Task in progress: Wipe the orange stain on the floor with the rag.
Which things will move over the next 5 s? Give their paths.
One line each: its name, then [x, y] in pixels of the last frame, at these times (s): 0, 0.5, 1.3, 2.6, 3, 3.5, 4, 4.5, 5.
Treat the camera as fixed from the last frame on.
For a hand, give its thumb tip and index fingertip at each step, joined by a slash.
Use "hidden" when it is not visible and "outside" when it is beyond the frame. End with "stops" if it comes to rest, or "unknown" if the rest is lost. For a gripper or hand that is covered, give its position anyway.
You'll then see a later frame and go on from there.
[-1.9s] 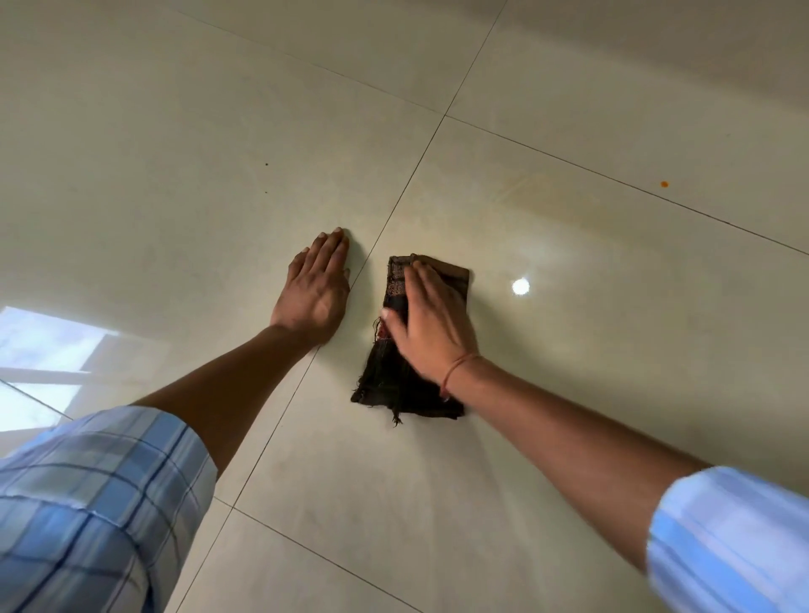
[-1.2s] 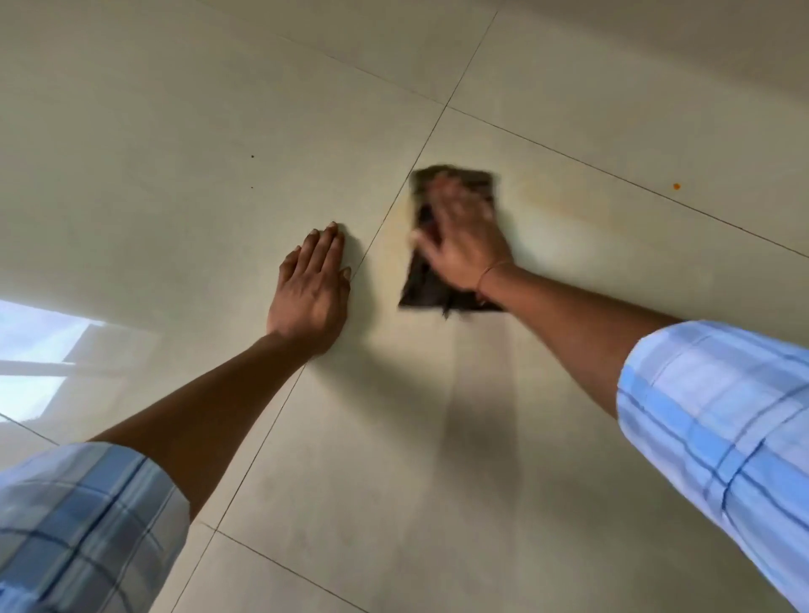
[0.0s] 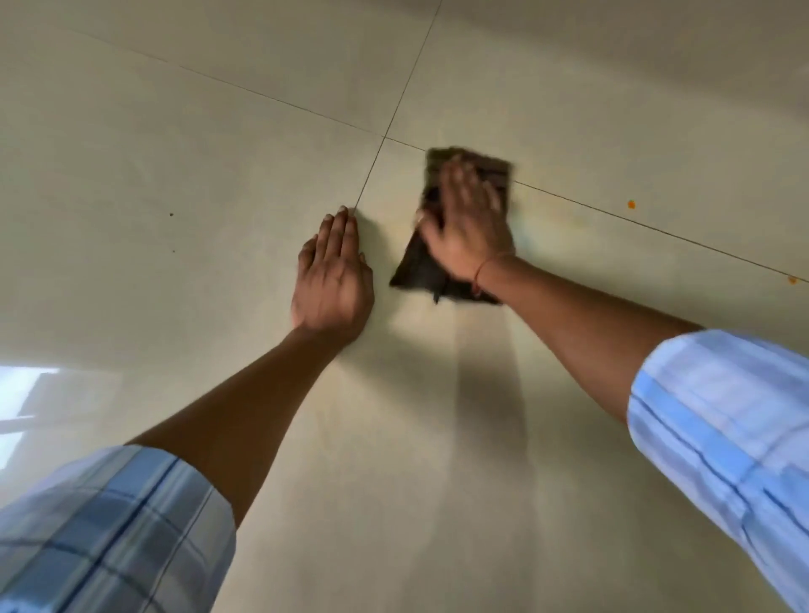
dark brown plaid rag: [458, 227] [483, 257] [630, 252] [441, 288] [448, 303] [529, 342] [572, 436] [594, 422] [409, 368]
left hand: [356, 259]/[345, 215] [357, 256]/[349, 215] [497, 244]/[487, 201] [319, 250]/[320, 209] [321, 249]/[321, 207] [326, 246]/[323, 207] [428, 359]/[413, 308] [414, 371]/[395, 320] [231, 396]/[215, 345]
right hand: [423, 210]/[452, 170] [450, 249]/[463, 199] [610, 222]/[653, 197] [403, 282]/[421, 227] [410, 301]/[425, 240] [491, 318]/[531, 273] [534, 429]/[558, 363] [561, 394]/[601, 348] [360, 360]/[396, 301]

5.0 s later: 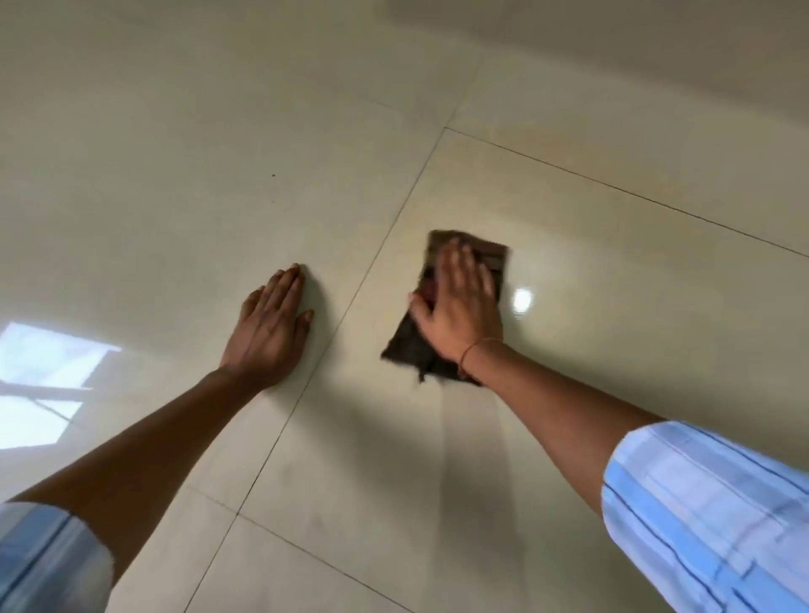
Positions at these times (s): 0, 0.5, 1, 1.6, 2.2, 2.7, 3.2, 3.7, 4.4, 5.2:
dark brown plaid rag: [453, 307] [373, 392] [450, 326] [649, 368] [771, 385] outside outside outside outside outside
left hand: [307, 311]/[296, 274] [301, 310]/[295, 274] [308, 308]/[295, 277] [568, 327]/[564, 287] [717, 369]/[721, 339] [765, 402]/[771, 363] [761, 404]/[767, 364] [753, 404]/[762, 365] [751, 408]/[762, 368] outside
right hand: [413, 293]/[445, 252] [340, 409]/[322, 353] [416, 320]/[425, 273] [624, 338]/[660, 305] [752, 351]/[808, 333] outside outside outside [807, 580]/outside outside

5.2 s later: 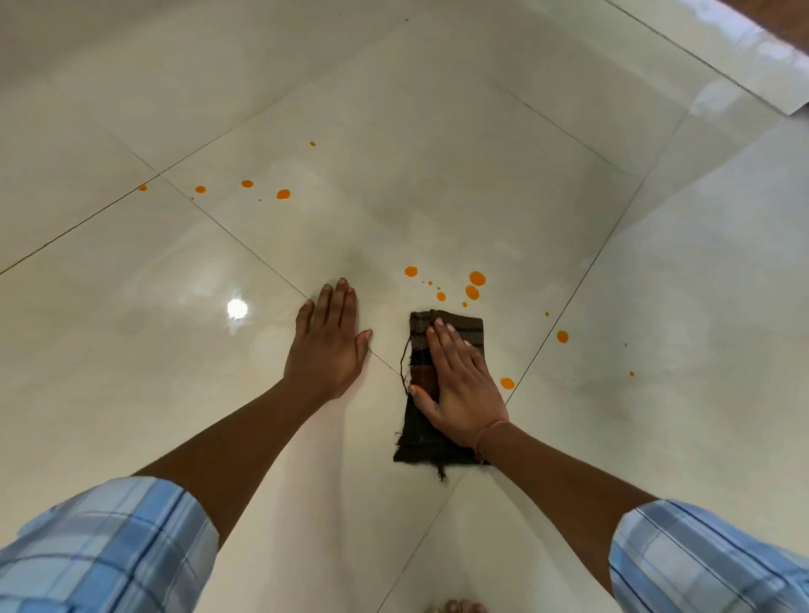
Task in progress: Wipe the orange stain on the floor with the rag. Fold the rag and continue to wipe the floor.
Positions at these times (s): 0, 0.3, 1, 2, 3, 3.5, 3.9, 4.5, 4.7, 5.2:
dark brown plaid rag: [444, 388] [455, 398] [453, 404] [526, 272] [486, 76] outside outside [395, 110] [366, 101] [379, 92]
left hand: [365, 331]/[344, 297] [372, 329]/[347, 295] [400, 364]/[353, 287] [555, 193]/[542, 218] outside outside outside [353, 111]/[327, 113] [322, 123]/[304, 130] [261, 77]/[278, 81]
right hand: [412, 381]/[433, 325] [432, 376]/[450, 336] [453, 338]/[440, 324] [582, 221]/[579, 200] [514, 86]/[529, 58] outside outside [411, 85]/[385, 41] [385, 75]/[388, 62] [387, 37]/[391, 33]

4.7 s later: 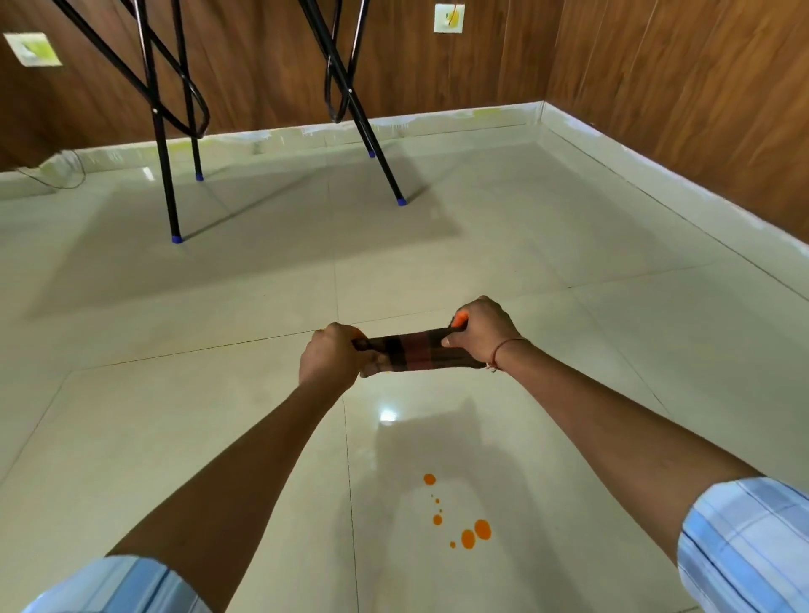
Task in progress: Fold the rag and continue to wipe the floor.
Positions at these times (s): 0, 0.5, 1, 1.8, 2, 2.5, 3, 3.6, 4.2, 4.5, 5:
dark brown plaid rag: [418, 350] [402, 355] [388, 404] [462, 429] [486, 474] [462, 449] [467, 552] [507, 545] outside outside outside
left hand: [378, 353]/[365, 353] [334, 330]/[346, 332] [320, 388]/[323, 388] [390, 520]/[374, 485] [402, 563]/[382, 517] [408, 561]/[383, 508] [391, 565]/[365, 516] [403, 584]/[375, 539] outside/[325, 598] outside/[322, 599] outside
right hand: [442, 339]/[453, 332] [420, 329]/[426, 328] [417, 377]/[412, 371] [459, 452]/[444, 453] [469, 486]/[463, 469] [432, 453]/[430, 421] [438, 581]/[424, 526] [476, 566]/[469, 509] outside outside outside

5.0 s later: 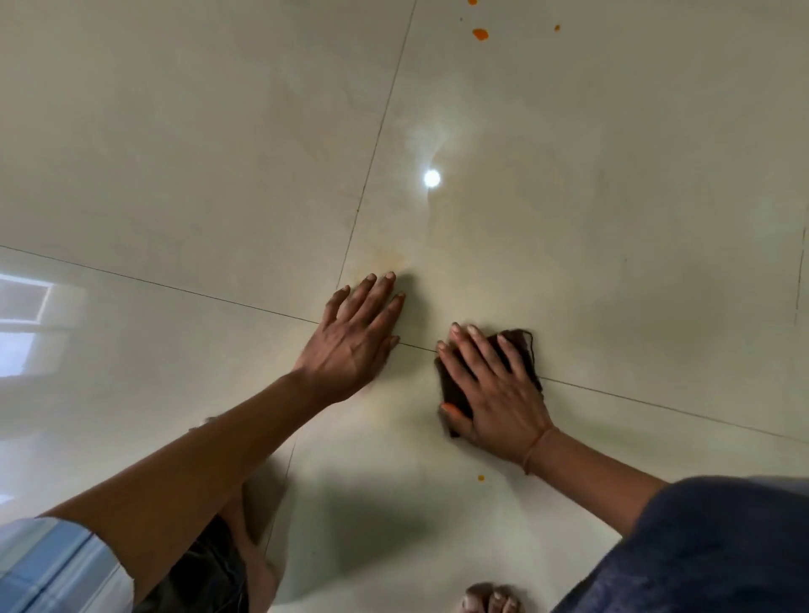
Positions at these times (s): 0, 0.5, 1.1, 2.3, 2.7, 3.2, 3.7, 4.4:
dark brown plaid rag: [489, 382] [495, 451] [466, 408] [393, 389] [454, 304] [498, 259] [538, 211] [538, 107]
left hand: [392, 335]/[396, 295] [419, 360]/[425, 322] [408, 311]/[398, 269] [302, 330]/[292, 290] [322, 331]/[312, 293] [393, 321]/[378, 267] [438, 212]/[454, 157] [399, 79]/[393, 49]
right hand: [447, 398]/[450, 339] [460, 478]/[448, 417] [426, 443]/[410, 384] [359, 437]/[336, 385] [415, 334]/[411, 285] [446, 322]/[429, 283] [492, 224]/[509, 178] [491, 103]/[520, 77]

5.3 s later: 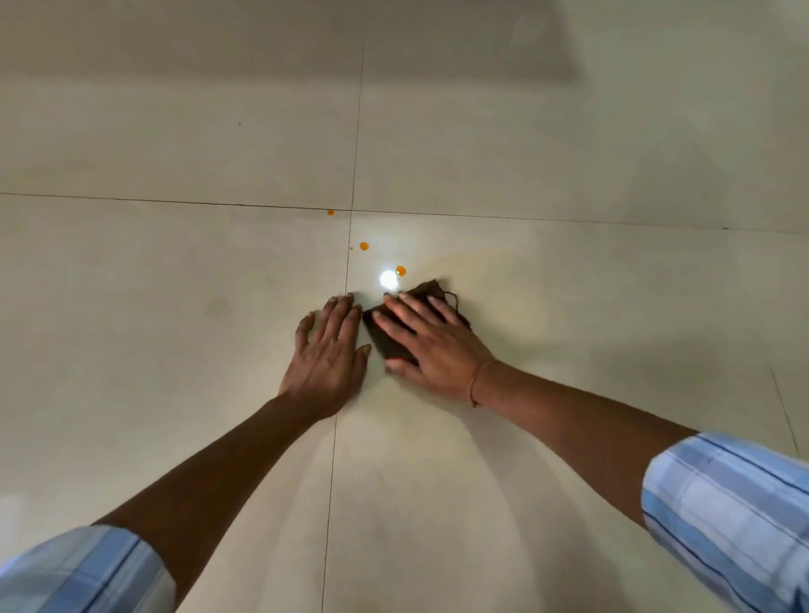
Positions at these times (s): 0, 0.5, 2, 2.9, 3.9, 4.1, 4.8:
dark brown plaid rag: [416, 327] [411, 271] [335, 235] [188, 360] [275, 414] [258, 367] [285, 345]
left hand: [364, 347]/[352, 315] [283, 303]/[260, 271] [258, 304]/[245, 268] [224, 337]/[193, 311] [320, 421]/[294, 368] [299, 367]/[275, 321] [321, 354]/[311, 303]
right hand: [390, 360]/[382, 314] [370, 288]/[379, 246] [303, 252]/[308, 212] [310, 294]/[315, 269] [324, 292]/[313, 261] [331, 279]/[318, 253] [352, 307]/[355, 252]

